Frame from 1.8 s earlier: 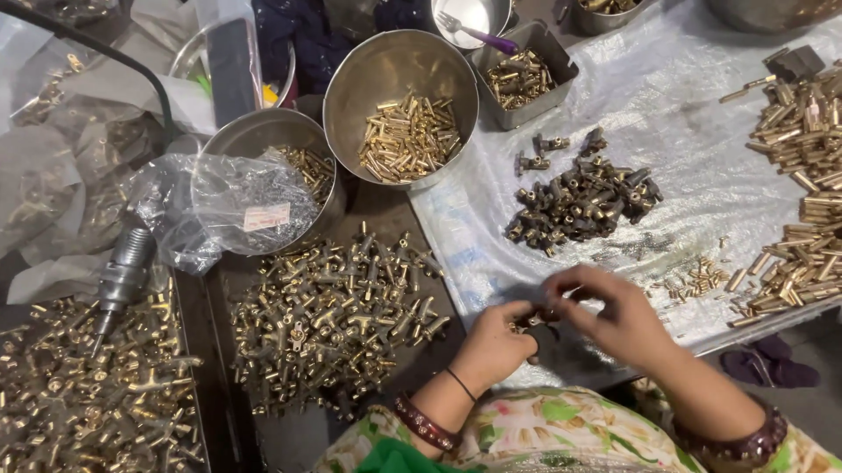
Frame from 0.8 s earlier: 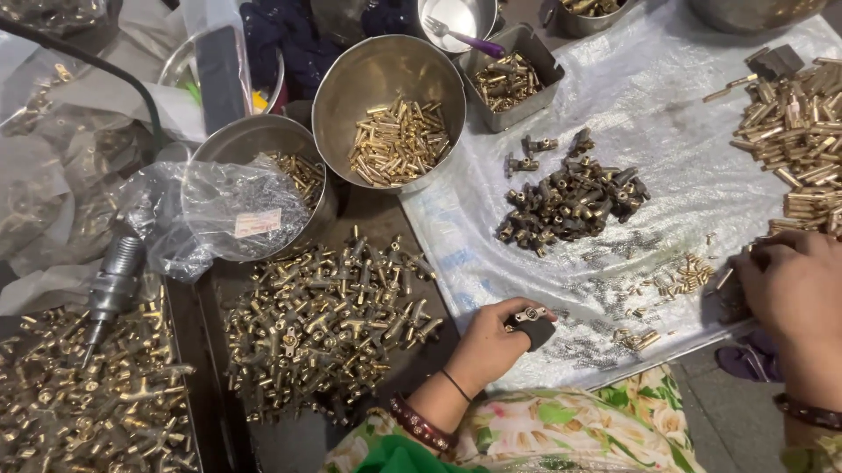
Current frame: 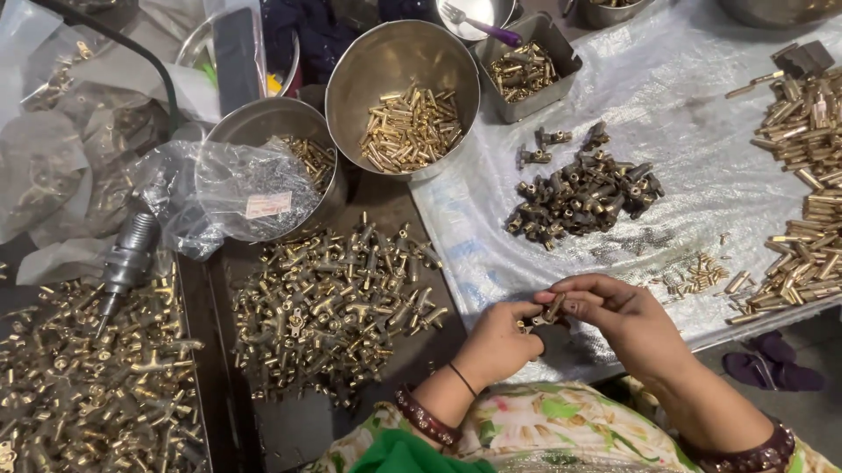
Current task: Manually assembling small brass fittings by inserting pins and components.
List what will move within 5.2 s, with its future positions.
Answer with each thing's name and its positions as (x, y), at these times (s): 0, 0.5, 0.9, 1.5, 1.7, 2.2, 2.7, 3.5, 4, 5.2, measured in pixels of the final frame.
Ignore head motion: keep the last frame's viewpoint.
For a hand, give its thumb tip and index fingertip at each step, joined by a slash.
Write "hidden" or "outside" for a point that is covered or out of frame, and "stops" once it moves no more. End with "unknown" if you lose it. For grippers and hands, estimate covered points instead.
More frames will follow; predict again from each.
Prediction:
brass T-shaped fitting: (537, 319) (529, 344) (516, 338) (511, 330) (511, 328) (516, 330) (508, 333) hidden hidden hidden
brass T-shaped fitting: hidden hidden hidden hidden hidden hidden hidden (647, 190) (542, 322) (535, 310)
left hand: (539, 343)/(554, 319) (548, 315)/(563, 321) (532, 304)/(543, 322) (524, 287)/(541, 316) (514, 290)/(534, 315) (518, 285)/(533, 310) (505, 309)/(517, 302) (438, 285)/(447, 256) (532, 329)/(550, 315) (535, 334)/(540, 302)
right hand: (570, 298)/(556, 292) (576, 321)/(565, 289) (599, 263)/(599, 250) (610, 260)/(609, 245) (607, 267)/(612, 256) (547, 320)/(543, 304) (552, 328)/(550, 316) (669, 196)/(661, 182) (652, 272)/(651, 256) (560, 314)/(557, 304)

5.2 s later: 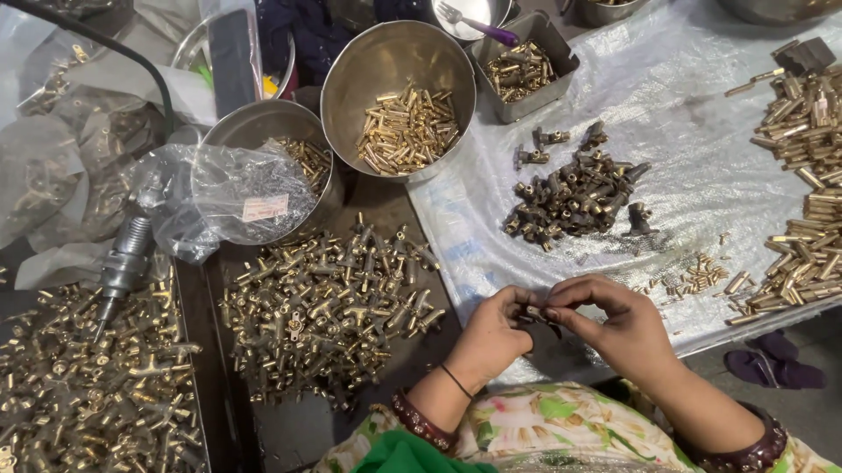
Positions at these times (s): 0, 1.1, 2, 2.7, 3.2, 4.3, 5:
brass T-shaped fitting: (534, 313) (531, 321) (538, 326) (542, 355) (520, 328) (525, 334) hidden
left hand: (535, 337)/(539, 304) (551, 335)/(561, 323) (534, 353)/(548, 322) (546, 333)/(567, 333) (523, 299)/(538, 324) (527, 293)/(542, 322) (526, 312)/(546, 317)
right hand: (559, 317)/(555, 307) (782, 233)/(781, 229) (565, 317)/(553, 310) (574, 327)/(558, 296) (656, 300)/(653, 282) (551, 330)/(551, 312) (657, 223)/(659, 214)

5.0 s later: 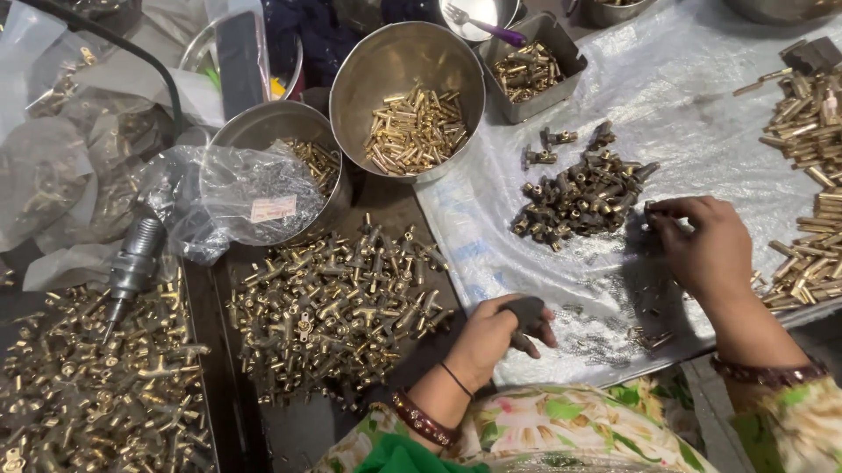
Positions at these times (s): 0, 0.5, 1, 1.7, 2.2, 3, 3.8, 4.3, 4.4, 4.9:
brass T-shaped fitting: (653, 217) (520, 299) (529, 300) (536, 307) (534, 306) (545, 320) (523, 330) (520, 319) (524, 322) (529, 331)
left hand: (526, 310)/(546, 315) (538, 327)/(539, 286) (519, 320)/(542, 283) (521, 325)/(542, 297) (539, 322)/(548, 310) (535, 346)/(551, 324) (535, 303)/(545, 322) (517, 272)/(538, 312) (517, 276)/(538, 308) (528, 296)/(548, 314)
right hand: (657, 220)/(658, 211) (581, 260)/(585, 249) (609, 264)/(607, 251) (572, 305)/(567, 293) (773, 239)/(781, 227) (568, 305)/(562, 298) (732, 236)/(739, 234) (578, 308)/(569, 291) (552, 319)/(548, 305) (553, 324)/(556, 314)

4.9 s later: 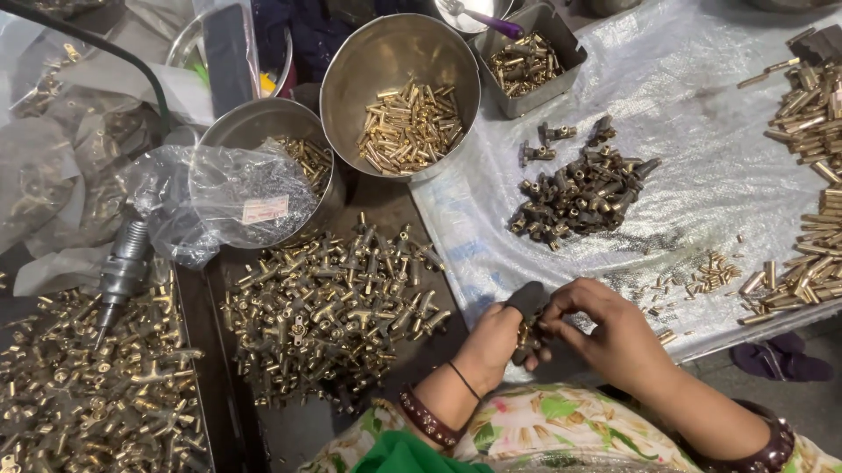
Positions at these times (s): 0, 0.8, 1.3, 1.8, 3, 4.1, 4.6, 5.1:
brass T-shaped fitting: hidden (508, 304) (505, 312) (511, 304) (519, 302) (533, 316) (526, 335) (522, 326)
left hand: (529, 298)/(549, 317) (537, 307)/(540, 300) (539, 311)/(534, 265) (528, 318)/(528, 291) (528, 314)/(532, 303) (537, 333)/(548, 322) (540, 316)/(546, 329) (530, 299)/(546, 321)
right hand: (554, 328)/(557, 317) (622, 223)/(631, 208) (602, 269)/(594, 262) (566, 336)/(563, 316) (780, 260)/(797, 257) (557, 305)/(551, 296) (557, 312)/(548, 299) (764, 243)/(766, 236)

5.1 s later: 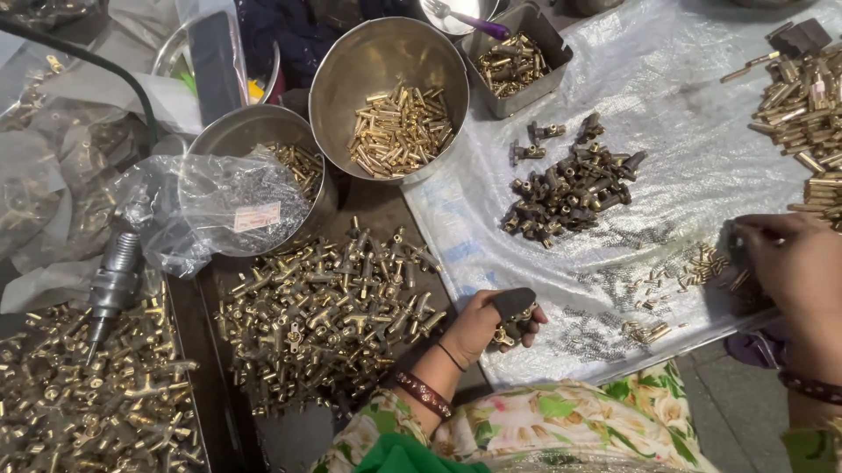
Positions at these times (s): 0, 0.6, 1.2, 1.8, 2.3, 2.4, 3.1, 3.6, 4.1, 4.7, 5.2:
brass T-shaped fitting: hidden hidden hidden hidden hidden (512, 232) (506, 232) (525, 298) (535, 297) (537, 303) (536, 312)
left hand: (521, 297)/(538, 318) (506, 277)/(521, 289) (511, 285)/(524, 303) (418, 296)/(416, 268) (490, 268)/(490, 233) (501, 262)/(510, 227) (508, 249)/(501, 241) (527, 300)/(542, 294) (531, 317)/(538, 290) (537, 323)/(556, 289) (546, 324)/(554, 316)
right hand: (749, 232)/(751, 225) (546, 297)/(540, 286) (533, 311)/(532, 301) (583, 311)/(583, 299) (587, 323)/(591, 310) (590, 320)/(592, 307) (592, 312)/(596, 299) (570, 248)/(566, 238) (561, 289)/(553, 268) (775, 216)/(782, 208) (741, 204)/(744, 202)

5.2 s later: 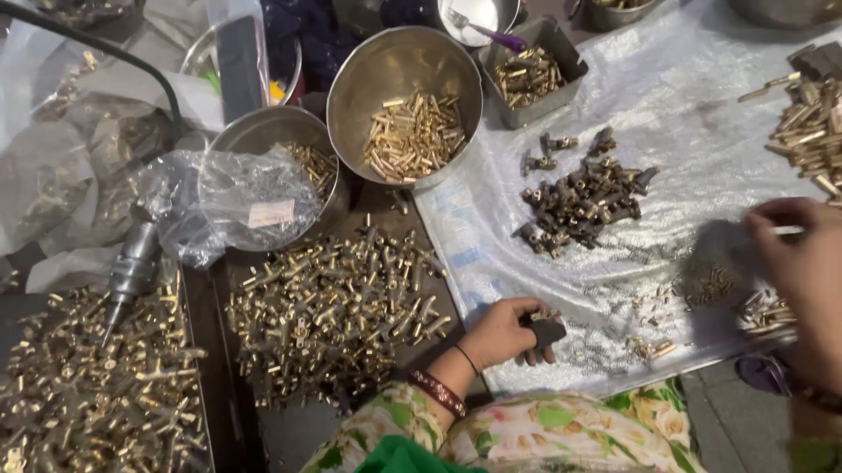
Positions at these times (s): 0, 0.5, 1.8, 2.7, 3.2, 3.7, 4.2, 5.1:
brass T-shaped fitting: hidden hidden hidden hidden (547, 268) (543, 302) (547, 305) (538, 304)
left hand: (551, 328)/(559, 321) (537, 333)/(555, 318) (533, 280)/(542, 313) (527, 280)/(543, 309) (534, 289)/(553, 288) (538, 323)/(558, 295) (546, 324)/(559, 300) (547, 319)/(554, 309)
right hand: (752, 217)/(755, 215) (560, 301)/(554, 288) (581, 300)/(581, 287) (556, 306)/(555, 294) (561, 279)/(565, 262) (583, 254)/(571, 240) (579, 262)/(576, 246) (768, 238)/(786, 226)

